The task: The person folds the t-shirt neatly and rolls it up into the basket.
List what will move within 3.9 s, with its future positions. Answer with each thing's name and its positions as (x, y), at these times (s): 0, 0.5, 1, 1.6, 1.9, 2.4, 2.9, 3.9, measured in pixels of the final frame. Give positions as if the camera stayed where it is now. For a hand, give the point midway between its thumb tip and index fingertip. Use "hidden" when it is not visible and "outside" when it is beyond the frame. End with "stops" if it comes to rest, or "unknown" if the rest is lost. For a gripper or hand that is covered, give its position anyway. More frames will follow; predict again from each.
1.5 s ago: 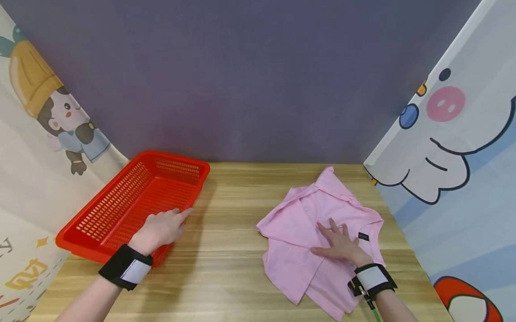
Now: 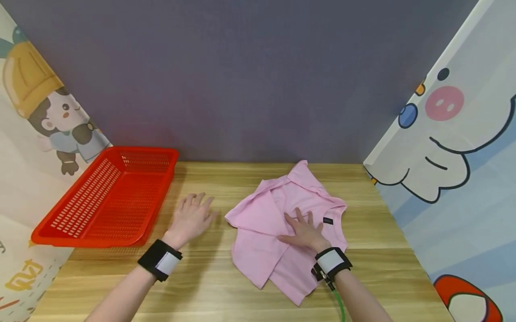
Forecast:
pink t-shirt: (288, 230) (282, 229) (267, 226) (267, 227) (273, 228) (277, 226) (272, 226) (271, 225)
left hand: (213, 207) (228, 207) (190, 180) (222, 231) (213, 225) (223, 235) (194, 210) (182, 253)
right hand: (285, 226) (286, 220) (321, 221) (328, 229) (342, 221) (354, 230) (352, 220) (348, 256)

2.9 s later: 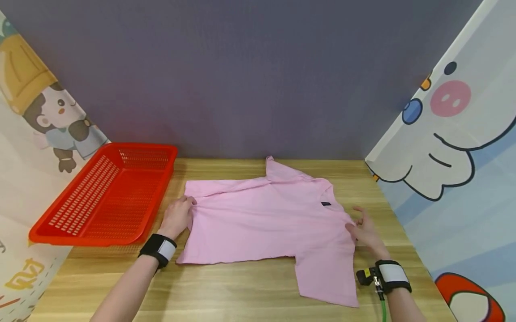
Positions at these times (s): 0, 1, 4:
left hand: (194, 208) (182, 252) (195, 250)
right hand: (354, 218) (349, 254) (356, 246)

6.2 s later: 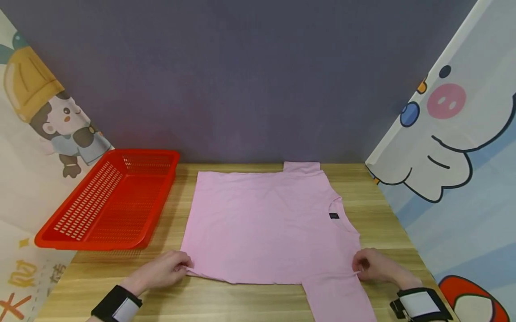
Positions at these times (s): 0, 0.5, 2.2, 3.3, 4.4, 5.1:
pink t-shirt: (272, 231) (273, 232) (273, 235) (271, 220) stops
left hand: (189, 273) (186, 282) (178, 284) (186, 235) (187, 230) (189, 232)

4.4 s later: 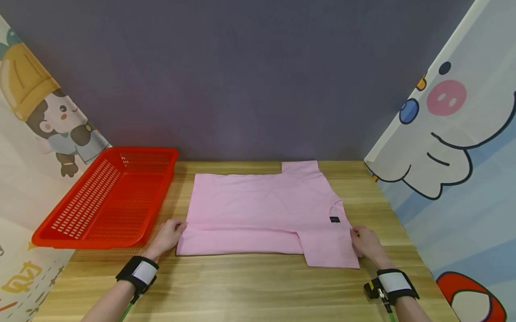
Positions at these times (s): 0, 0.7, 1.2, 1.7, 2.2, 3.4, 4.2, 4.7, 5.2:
left hand: (186, 228) (188, 231) (188, 226) (195, 232) (198, 234) (188, 232) (185, 235) (209, 227) (209, 229)
right hand: (355, 238) (355, 242) (358, 242) (356, 268) (338, 210) (355, 239) (354, 238) (329, 227) (323, 228)

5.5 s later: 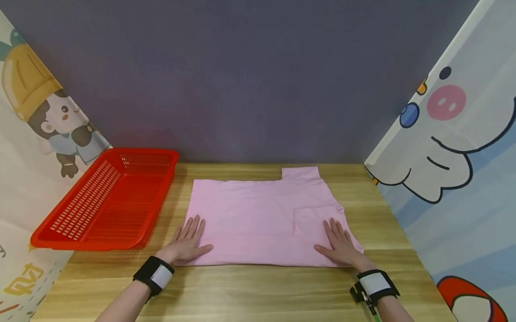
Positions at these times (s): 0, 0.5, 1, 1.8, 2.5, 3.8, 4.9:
left hand: (208, 235) (207, 244) (200, 216) (198, 188) (195, 186) (196, 180) (193, 184)
right hand: (324, 236) (325, 243) (331, 223) (327, 197) (326, 186) (331, 187) (331, 186)

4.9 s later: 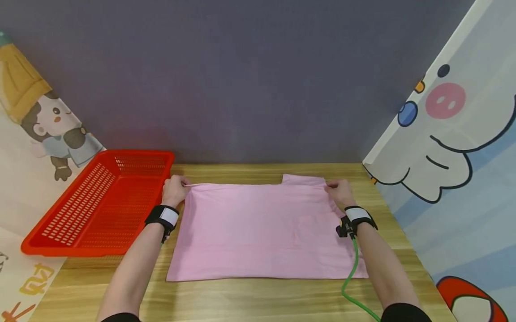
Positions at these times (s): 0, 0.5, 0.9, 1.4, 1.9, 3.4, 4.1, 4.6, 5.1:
pink t-shirt: (264, 230) (265, 232) (266, 240) stops
left hand: (189, 186) (188, 196) (185, 218) (201, 216) (208, 223) (208, 224) (208, 223) (208, 223) (212, 224)
right hand: (330, 187) (335, 194) (341, 212) (338, 201) (328, 198) (341, 207) (335, 205) (337, 203) (336, 211)

